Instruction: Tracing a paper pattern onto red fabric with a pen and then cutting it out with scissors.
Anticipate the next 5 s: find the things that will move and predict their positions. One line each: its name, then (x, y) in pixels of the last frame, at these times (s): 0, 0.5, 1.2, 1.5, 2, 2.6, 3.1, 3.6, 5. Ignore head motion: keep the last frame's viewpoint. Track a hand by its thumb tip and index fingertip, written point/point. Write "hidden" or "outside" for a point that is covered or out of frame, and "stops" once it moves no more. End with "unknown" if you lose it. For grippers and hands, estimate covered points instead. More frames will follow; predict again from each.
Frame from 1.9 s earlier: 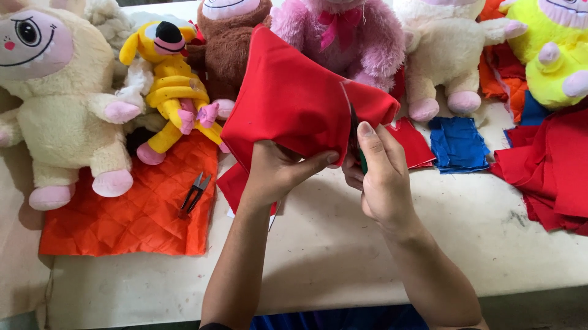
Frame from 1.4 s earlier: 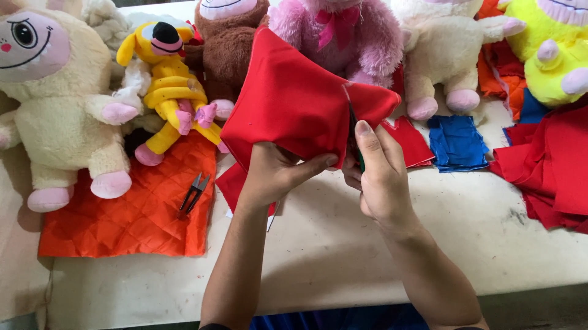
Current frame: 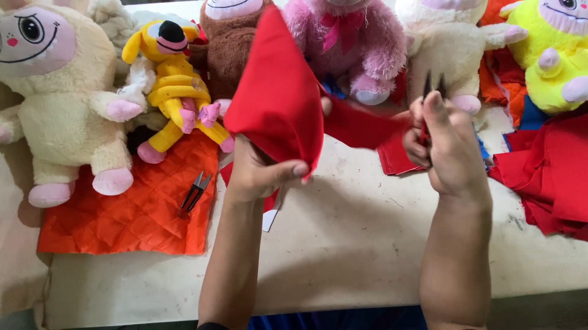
large red fabric piece: (280, 101) (329, 133) (431, 174) (404, 199) (355, 173) (330, 164) (330, 165) (328, 166) (335, 171)
green-handled thread snips: (432, 103) (460, 99) (503, 94) (441, 112) (433, 100) (369, 169) (358, 150) (355, 153) (361, 157)
left hand: (313, 169)/(310, 118) (339, 229)/(351, 198) (334, 163)/(333, 133) (360, 214)/(371, 122) (331, 148)/(339, 121) (323, 159)/(323, 110) (324, 160)/(321, 107) (321, 165)/(319, 107) (328, 173)/(328, 110)
right hand: (435, 94)/(421, 125) (371, 128)/(350, 135) (469, 124)/(473, 102) (409, 144)/(421, 135) (420, 98)/(409, 101) (374, 163)/(406, 187) (363, 140)/(390, 170) (358, 146)/(393, 172) (363, 149)/(399, 176)

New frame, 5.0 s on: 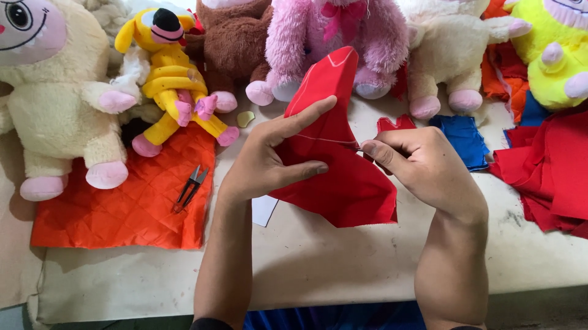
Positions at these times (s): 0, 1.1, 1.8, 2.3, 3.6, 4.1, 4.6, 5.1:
large red fabric piece: (335, 165) (344, 175) (343, 174) (351, 182) (356, 188) (361, 193) (363, 198) (366, 201)
green-handled thread snips: (361, 150) (347, 151) (348, 149) (352, 154) hidden hidden (334, 152) (335, 153)
left hand: (328, 167)/(329, 101) (330, 169)/(341, 107) (332, 169)/(339, 105) (341, 175)/(350, 106) (353, 179)/(358, 104) (355, 183)/(359, 105) (359, 187)/(361, 106) (360, 193)/(361, 104)
right hand: (364, 142)/(400, 171) (353, 149)/(373, 135) (356, 147)/(376, 125) (359, 151)/(373, 126) (351, 148)/(365, 115) (347, 150)/(369, 124) (342, 150)/(368, 136) (342, 150)/(370, 138)

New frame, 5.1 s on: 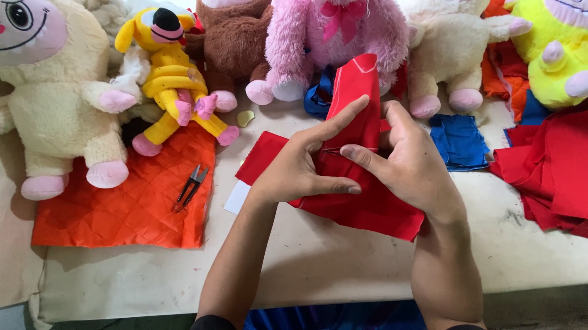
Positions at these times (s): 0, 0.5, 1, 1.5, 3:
large red fabric piece: (366, 200) (364, 194) (362, 209) (314, 195) (309, 230)
red fabric cutout with traced lines: hidden (345, 99) (356, 111) (389, 105) (335, 104)
green-handled thread snips: (334, 151) (401, 142) (417, 119) (429, 101) (447, 80)
left hand: (360, 192)/(361, 102) (356, 183)/(337, 79) (351, 215)/(357, 100) (306, 228)/(330, 173) (285, 102)/(296, 98)
right hand: (342, 149)/(370, 136) (408, 135)/(397, 127) (390, 146)/(401, 85) (395, 108)/(401, 93) (404, 94)/(410, 85)

